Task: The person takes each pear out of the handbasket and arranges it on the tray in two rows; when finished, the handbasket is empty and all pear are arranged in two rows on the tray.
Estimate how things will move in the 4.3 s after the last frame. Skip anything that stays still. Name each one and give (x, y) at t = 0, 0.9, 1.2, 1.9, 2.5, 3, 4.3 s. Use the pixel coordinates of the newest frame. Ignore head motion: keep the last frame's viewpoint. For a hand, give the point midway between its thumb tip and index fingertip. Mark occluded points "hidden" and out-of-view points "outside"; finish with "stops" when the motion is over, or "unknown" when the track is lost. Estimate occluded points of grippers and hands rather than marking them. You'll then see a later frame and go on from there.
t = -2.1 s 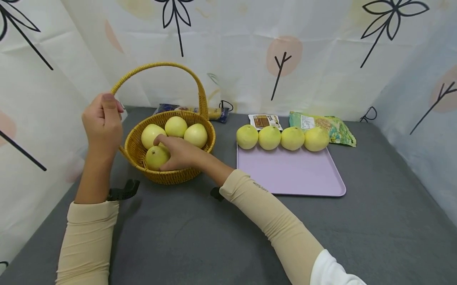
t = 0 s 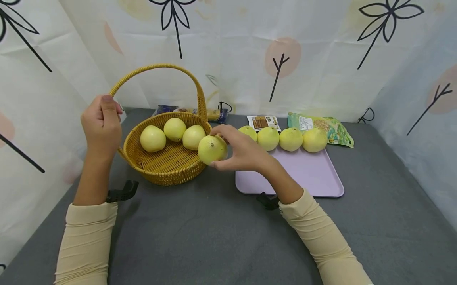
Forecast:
yellow-green pear: (212, 150) (248, 159) (251, 159) (248, 157) stops
yellow-green pear: (193, 138) (193, 138) (193, 138) (193, 138) (193, 138) (190, 138) (185, 143)
right hand: (210, 151) (246, 158) (251, 157) (245, 152) (195, 129) (183, 133) (176, 141)

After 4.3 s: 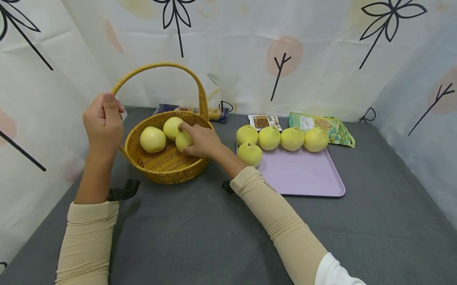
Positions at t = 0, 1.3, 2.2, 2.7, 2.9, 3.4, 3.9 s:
yellow-green pear: (186, 142) (188, 138) (208, 137) (237, 136) (249, 135) (273, 135) (272, 154)
right hand: (177, 140) (181, 137) (203, 133) (234, 135) (247, 135) (269, 132) (268, 153)

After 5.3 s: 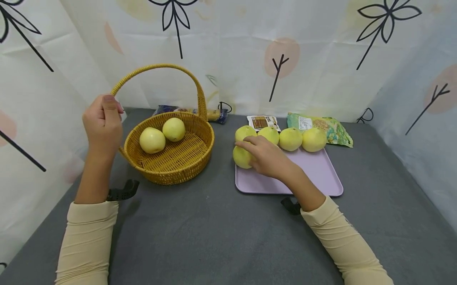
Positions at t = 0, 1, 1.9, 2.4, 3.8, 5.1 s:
yellow-green pear: (174, 129) (174, 129) (174, 129) (178, 130) (183, 143) (216, 151)
right hand: (243, 153) (269, 154) (174, 135) (172, 131) (177, 143) (210, 149)

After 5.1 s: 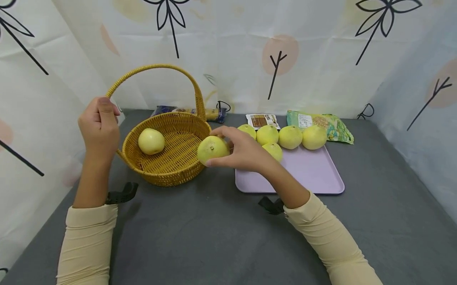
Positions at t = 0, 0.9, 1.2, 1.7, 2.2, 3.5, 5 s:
yellow-green pear: (213, 151) (274, 131) (292, 133) (298, 154) stops
yellow-green pear: (151, 142) (151, 142) (151, 142) (151, 142) (151, 142) (151, 142) (161, 147)
right hand: (208, 149) (271, 126) (287, 127) (294, 151) (294, 150) (233, 124) (149, 143)

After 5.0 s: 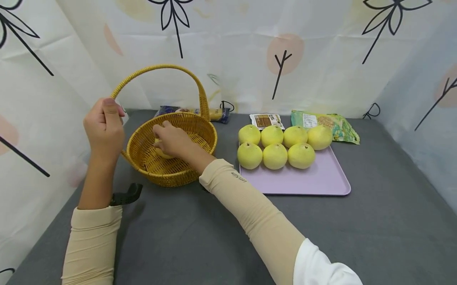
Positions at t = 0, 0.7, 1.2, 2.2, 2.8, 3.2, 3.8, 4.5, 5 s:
yellow-green pear: (164, 147) (178, 151) (179, 151) (180, 150) (189, 145) (199, 144) (236, 139) (305, 127) (335, 133)
right hand: (152, 143) (172, 149) (171, 150) (174, 151) (184, 147) (195, 144) (235, 140) (308, 127) (335, 130)

